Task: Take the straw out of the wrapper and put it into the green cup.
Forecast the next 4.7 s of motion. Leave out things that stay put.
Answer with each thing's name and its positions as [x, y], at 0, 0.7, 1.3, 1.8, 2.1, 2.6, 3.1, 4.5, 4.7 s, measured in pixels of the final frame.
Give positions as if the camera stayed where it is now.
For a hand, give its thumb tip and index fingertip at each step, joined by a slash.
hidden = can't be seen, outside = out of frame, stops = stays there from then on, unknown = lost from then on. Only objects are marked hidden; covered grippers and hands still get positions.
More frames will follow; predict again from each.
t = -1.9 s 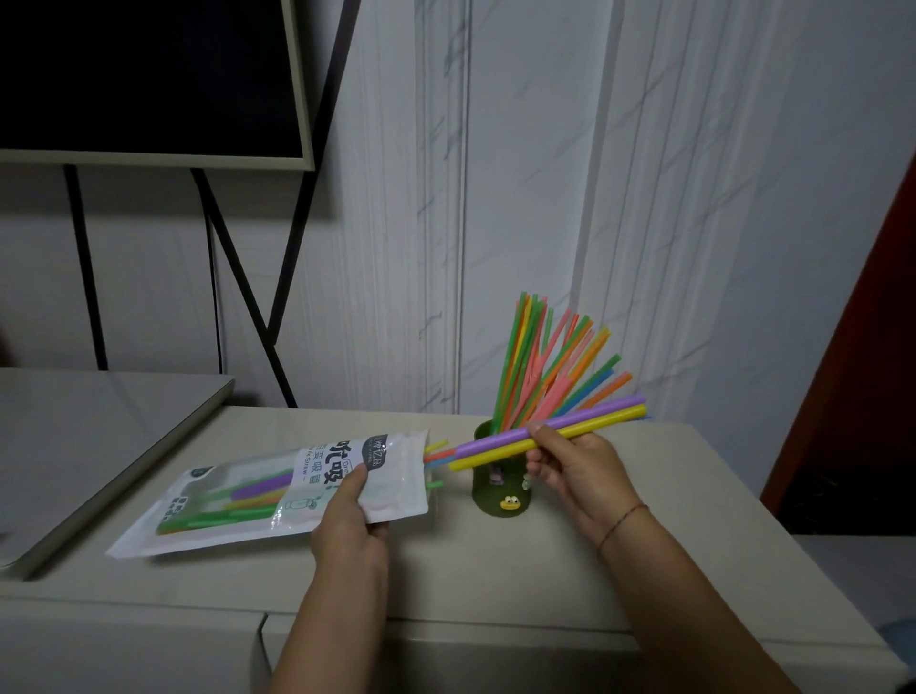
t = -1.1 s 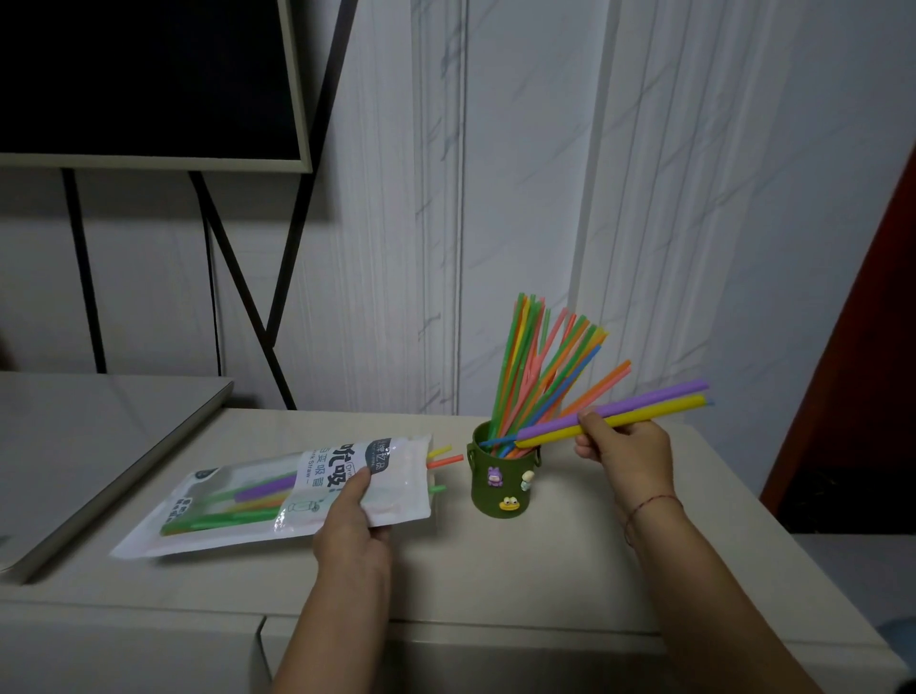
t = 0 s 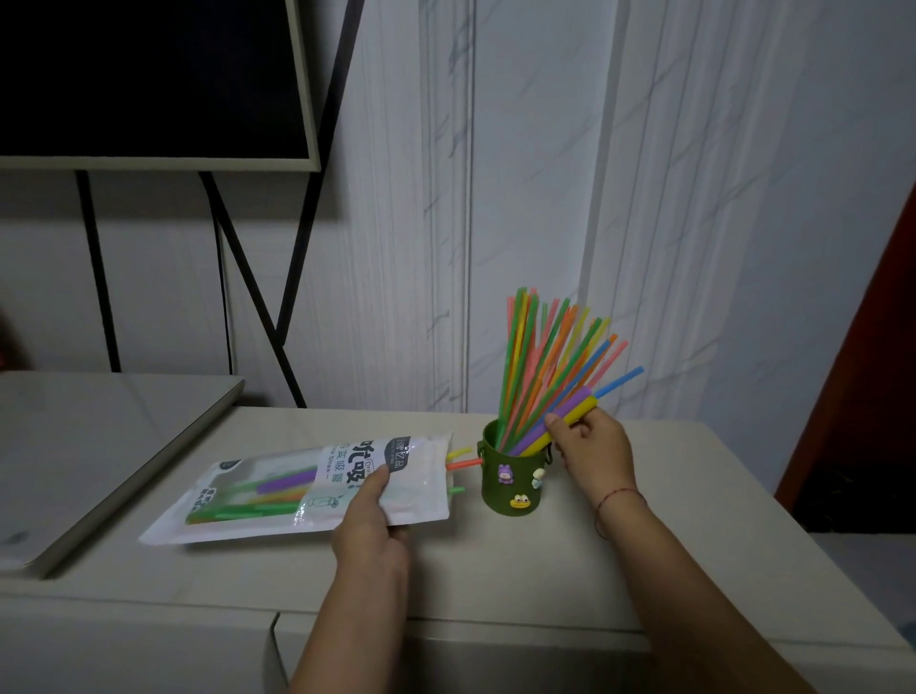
white plastic straw wrapper: [308, 489] [301, 456] [297, 423] [313, 485] [317, 480] [313, 482] [326, 476] [320, 476] [308, 483]
purple, yellow and blue straw bunch: [551, 425] [565, 407] stops
green, yellow and orange straw bunch: [365, 479] [370, 461] [380, 442] [436, 464] [456, 460] [481, 456] [497, 453] [556, 429] [571, 422]
left hand: [394, 461]/[371, 463] [402, 449]/[378, 443] [413, 430]/[386, 425] [391, 455]/[374, 450] [399, 456]/[376, 451] [390, 446]/[370, 444] [404, 451]/[381, 447] [399, 452]/[374, 449] [388, 452]/[364, 452]
right hand: [548, 409]/[552, 426] [519, 443]/[513, 465] [477, 466]/[470, 469] [521, 440]/[516, 436] [505, 437]/[502, 433] [528, 430]/[527, 437] [494, 437]/[490, 434] [503, 430]/[498, 430] [527, 417]/[521, 423]

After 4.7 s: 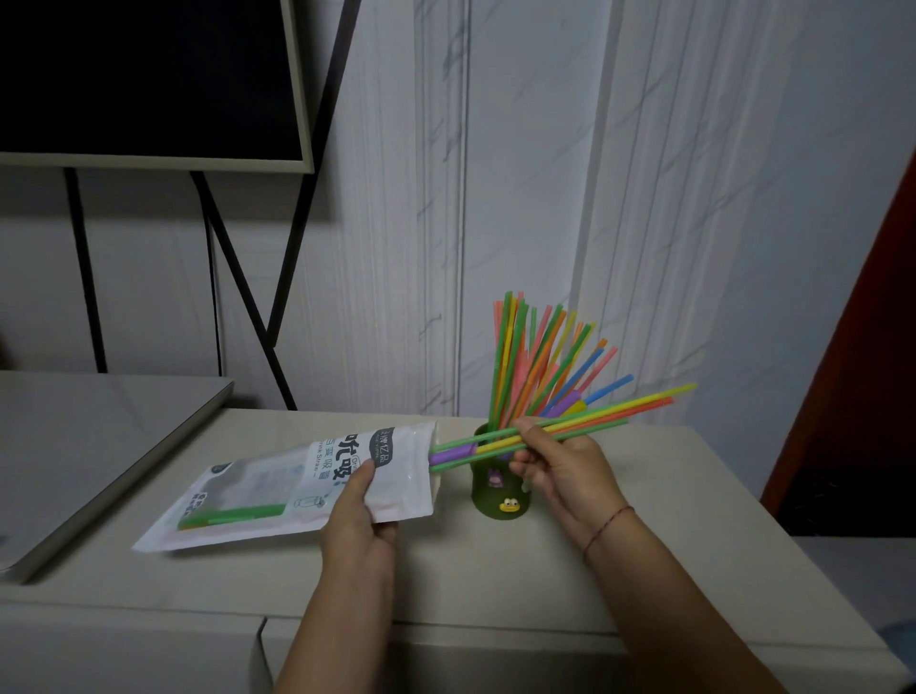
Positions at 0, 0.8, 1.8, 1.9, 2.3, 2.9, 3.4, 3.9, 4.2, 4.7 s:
white plastic straw wrapper: [298, 486] [288, 493] [301, 490] [302, 489] [304, 488] [290, 445] [307, 391] [262, 446] [275, 482] [302, 487]
green, yellow and orange straw bunch: [561, 426] [638, 393] [588, 395] [582, 398] [561, 412] stops
purple, green and orange straw bunch: hidden hidden hidden hidden [334, 491] [336, 463] [348, 430] [399, 493] [413, 474] [463, 452]
left hand: [379, 456]/[355, 456] [373, 460]/[350, 463] [385, 459]/[361, 462] [386, 459]/[362, 462] [385, 460]/[360, 464] [398, 449]/[373, 446] [426, 439]/[401, 435] [380, 449]/[354, 447] [373, 458]/[348, 457] [389, 459]/[365, 459]
right hand: [518, 422]/[511, 427] [598, 390]/[592, 399] [556, 402]/[557, 407] [557, 407]/[553, 411] [529, 435]/[529, 439] [493, 452]/[460, 481] [466, 469]/[437, 483] [463, 479]/[458, 499] [488, 456]/[480, 455] [481, 440]/[477, 433]

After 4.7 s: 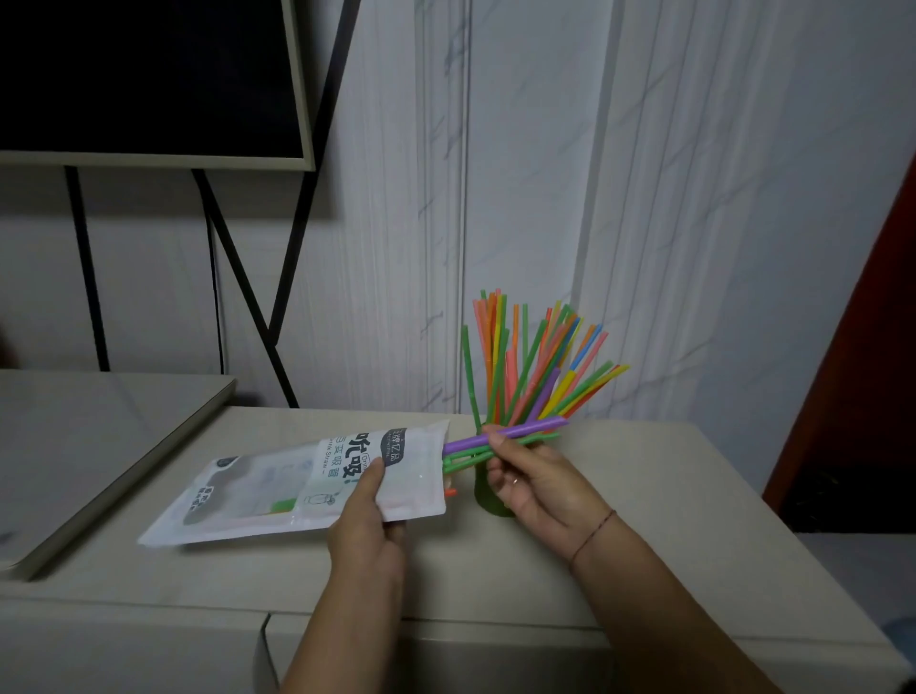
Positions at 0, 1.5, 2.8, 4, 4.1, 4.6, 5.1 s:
white plastic straw wrapper: [305, 484] [271, 505] [286, 500] [280, 448] [281, 422] [268, 442] [291, 481]
purple, green and orange straw bunch: [465, 449] [618, 416] [574, 412] [550, 412] stops
orange and green straw bunch: hidden [343, 508] [355, 505] [357, 482] [355, 470] [380, 484] [467, 460]
left hand: [392, 456]/[368, 456] [359, 470]/[337, 480] [378, 469]/[353, 473] [391, 445]/[365, 443] [400, 439]/[377, 437] [386, 439]/[360, 441] [385, 459]/[357, 458]
right hand: [483, 437]/[480, 429] [613, 398]/[613, 411] [525, 427]/[530, 436] [481, 466]/[466, 490] [466, 464]/[442, 481] [457, 483]/[456, 485] [519, 439]/[520, 437]

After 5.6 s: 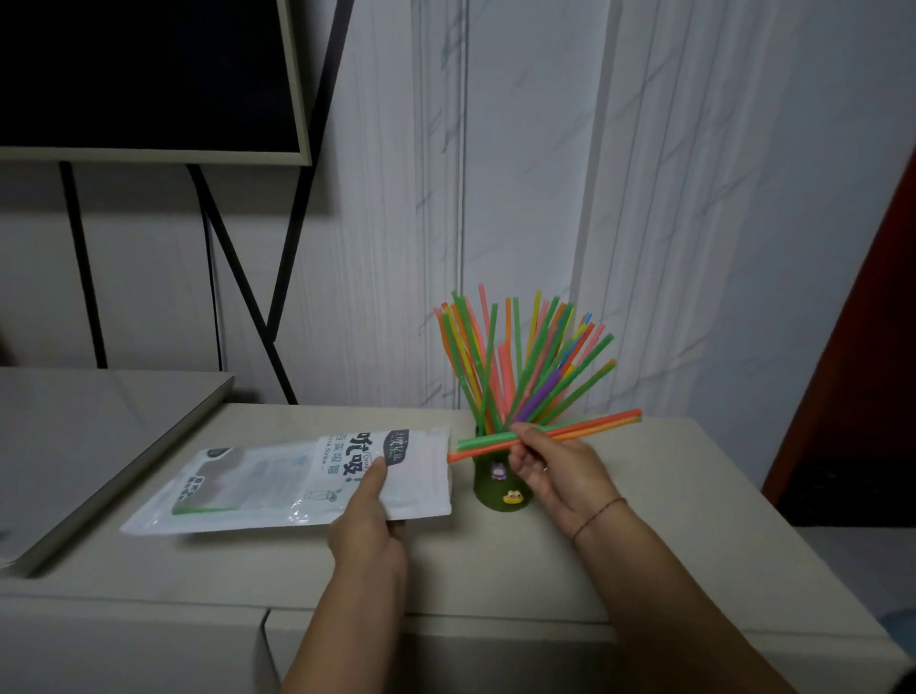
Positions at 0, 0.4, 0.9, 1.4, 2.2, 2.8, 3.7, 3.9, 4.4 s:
white plastic straw wrapper: [298, 481] [291, 484] [309, 474] [326, 462] [278, 423] [264, 412] [301, 444] [304, 439] [277, 432]
orange and green straw bunch: [544, 435] [608, 413] [617, 404] [570, 404] stops
single green straw: hidden [264, 510] [285, 499] [306, 486] [259, 442] [373, 490] [482, 479] [477, 480] [468, 465]
left hand: [392, 458]/[366, 455] [382, 455]/[355, 458] [343, 461]/[356, 467] [355, 449]/[377, 460] [366, 423]/[368, 432] [358, 428]/[358, 438] [376, 432]/[386, 440] [394, 430]/[386, 429] [397, 437]/[370, 433]
right hand: [512, 427]/[511, 428] [593, 398]/[589, 399] [599, 391]/[595, 394] [534, 421]/[530, 432] [458, 469]/[433, 491] [438, 489]/[432, 501] [467, 472]/[459, 471] [465, 471]/[461, 474] [508, 453]/[503, 454]

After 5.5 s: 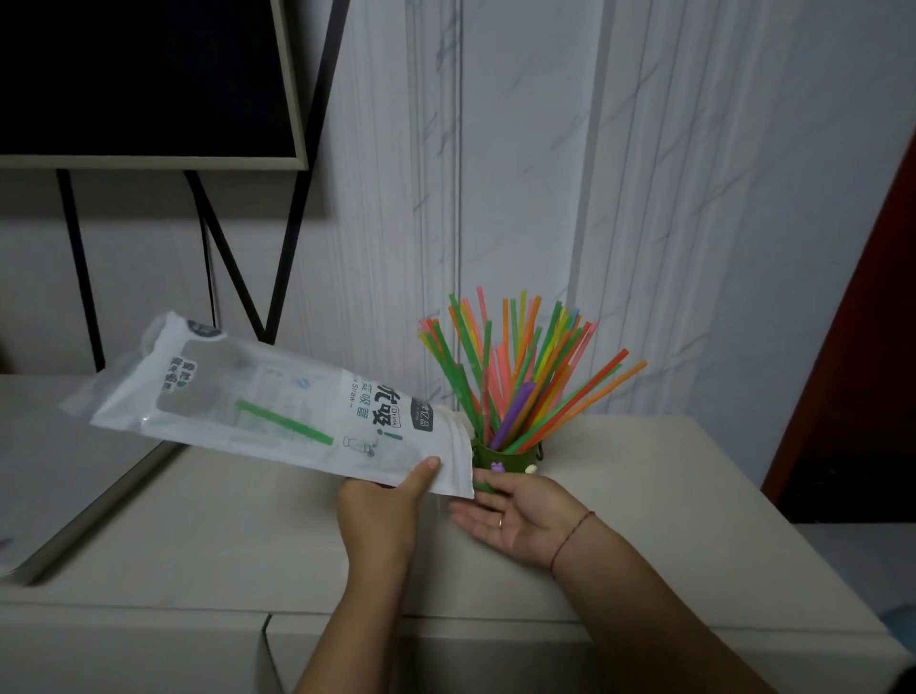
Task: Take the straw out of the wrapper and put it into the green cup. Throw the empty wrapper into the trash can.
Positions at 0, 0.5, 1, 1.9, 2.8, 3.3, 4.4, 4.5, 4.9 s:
white plastic straw wrapper: [283, 405] [311, 424] [304, 419] [313, 424] [276, 419] [287, 447] [331, 448] [337, 447] [352, 448]
single green straw: [365, 451] [371, 460] [377, 469] [370, 460] [462, 461] [519, 444] [565, 411] [564, 410] [546, 410]
left hand: [440, 458]/[412, 438] [447, 476]/[421, 454] [437, 486]/[414, 458] [437, 476]/[417, 454] [364, 451]/[355, 444] [367, 460]/[353, 456] [390, 468]/[381, 461] [394, 469]/[384, 459] [382, 481]/[384, 471]
right hand: [470, 477]/[455, 475] [472, 474]/[462, 472] [473, 479]/[459, 475] [472, 473]/[466, 469] [539, 472]/[538, 471] [528, 438]/[519, 438] [548, 409]/[544, 426] [545, 410]/[540, 424] [507, 467]/[522, 497]

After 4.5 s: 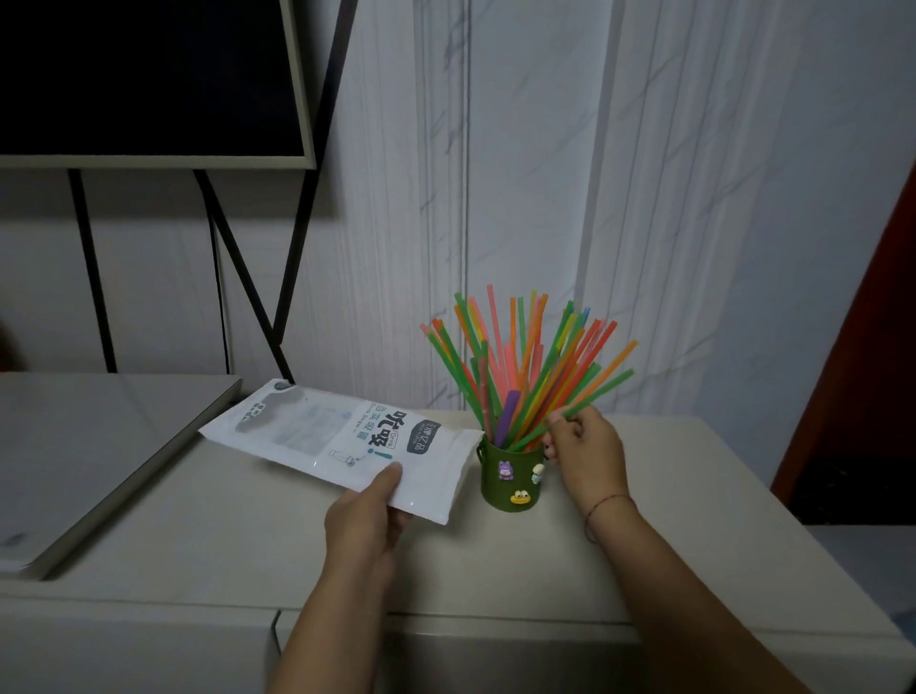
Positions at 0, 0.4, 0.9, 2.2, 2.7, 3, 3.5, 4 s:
white plastic straw wrapper: [345, 445] [360, 447] [402, 513] [385, 573] [400, 542] [457, 522] [734, 547] outside
left hand: [402, 467]/[392, 457] [390, 479]/[391, 469] [386, 571]/[402, 555] [336, 483]/[356, 489] [385, 534]/[389, 525] [435, 517]/[442, 504] [715, 523]/[705, 512] outside
right hand: [553, 409]/[548, 424] [514, 466]/[530, 496] [433, 470]/[417, 478] [439, 485]/[423, 485] [470, 442]/[450, 437] [493, 488]/[476, 479] [789, 543]/[752, 524] outside

